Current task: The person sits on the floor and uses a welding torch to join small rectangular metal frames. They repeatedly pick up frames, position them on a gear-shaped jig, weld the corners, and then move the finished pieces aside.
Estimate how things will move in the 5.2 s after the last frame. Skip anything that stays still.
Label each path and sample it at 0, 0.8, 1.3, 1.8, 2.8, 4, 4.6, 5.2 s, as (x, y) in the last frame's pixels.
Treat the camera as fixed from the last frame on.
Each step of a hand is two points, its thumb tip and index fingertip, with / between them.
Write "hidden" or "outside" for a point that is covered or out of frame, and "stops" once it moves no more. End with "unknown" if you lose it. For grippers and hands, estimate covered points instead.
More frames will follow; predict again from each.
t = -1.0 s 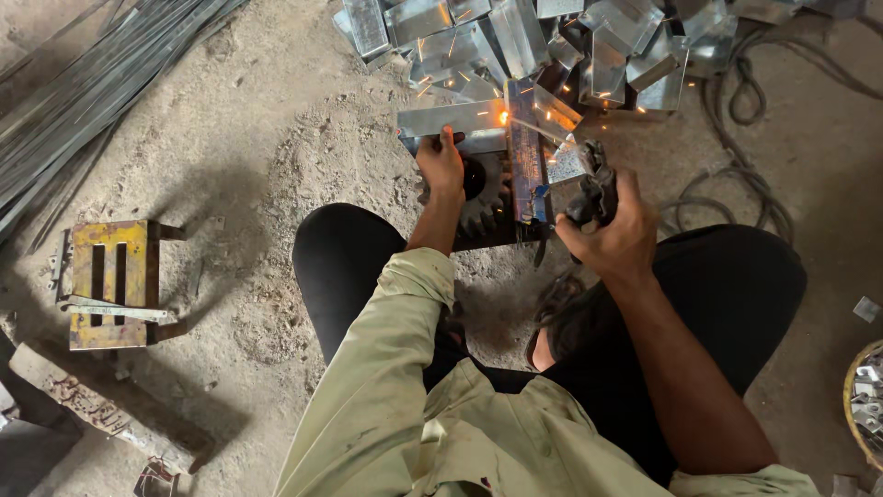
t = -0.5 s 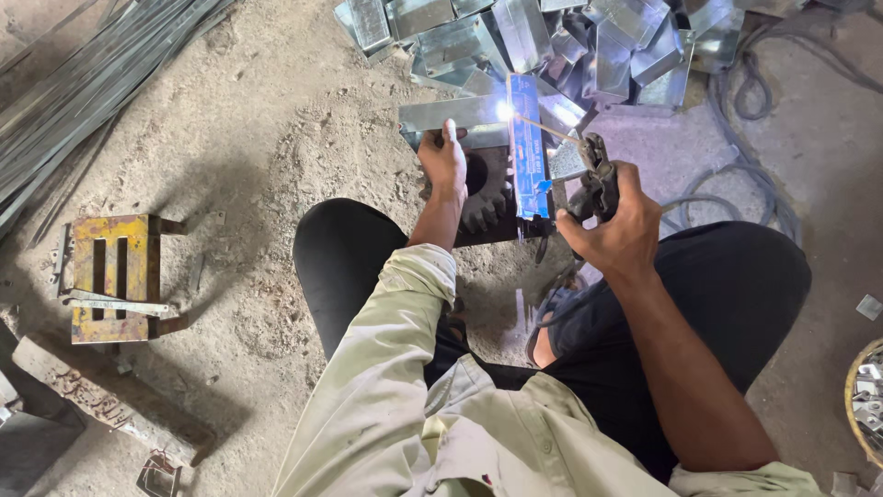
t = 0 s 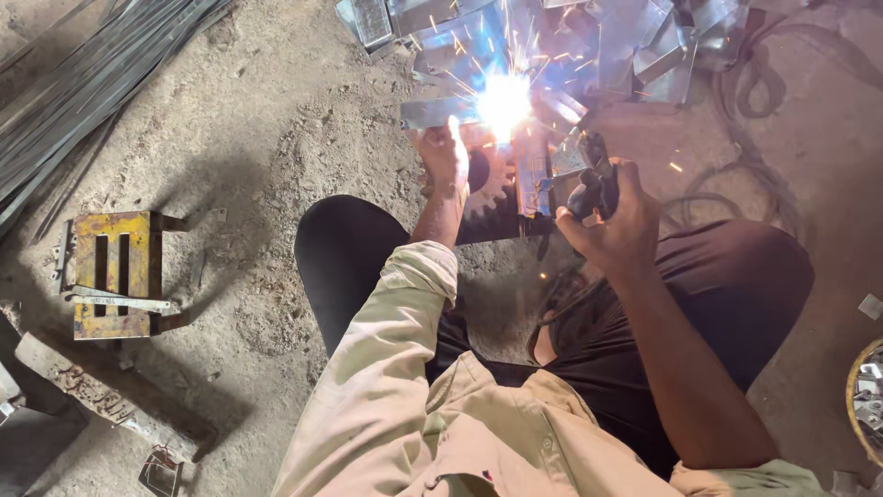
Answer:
rectangular metal frame: (453, 117) (456, 136) (446, 145) (452, 146) (460, 140) (447, 124) stops
welding electrode holder with rod: (596, 177) (627, 175) (595, 182) (602, 189) (626, 175) (591, 189) (591, 187) (599, 187)
left hand: (448, 105)/(447, 107) (471, 167)/(473, 156) (459, 123)/(458, 128) (453, 119)/(454, 104) (398, 85)/(390, 58) (439, 121)/(434, 119) (417, 127)/(429, 128) (402, 138)/(421, 136)
right hand: (561, 207)/(597, 177) (580, 200)/(629, 179) (559, 207)/(598, 180) (565, 216)/(602, 188) (578, 204)/(620, 183) (557, 215)/(592, 176) (561, 215)/(594, 183) (567, 215)/(601, 186)

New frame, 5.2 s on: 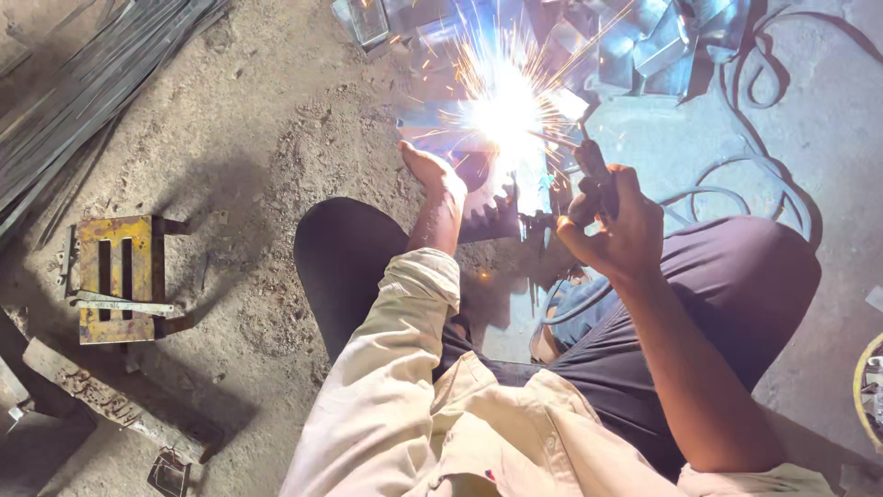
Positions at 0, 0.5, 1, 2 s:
rectangular metal frame: (450, 127) (447, 130) outside outside
welding electrode holder with rod: (595, 184) (647, 173) (679, 178) hidden
left hand: (402, 145)/(421, 142) (430, 127)/(434, 128) outside (503, 222)/(507, 194)
right hand: (564, 213)/(597, 183) (598, 195)/(652, 170) (633, 189)/(709, 168) (708, 293)/(683, 289)

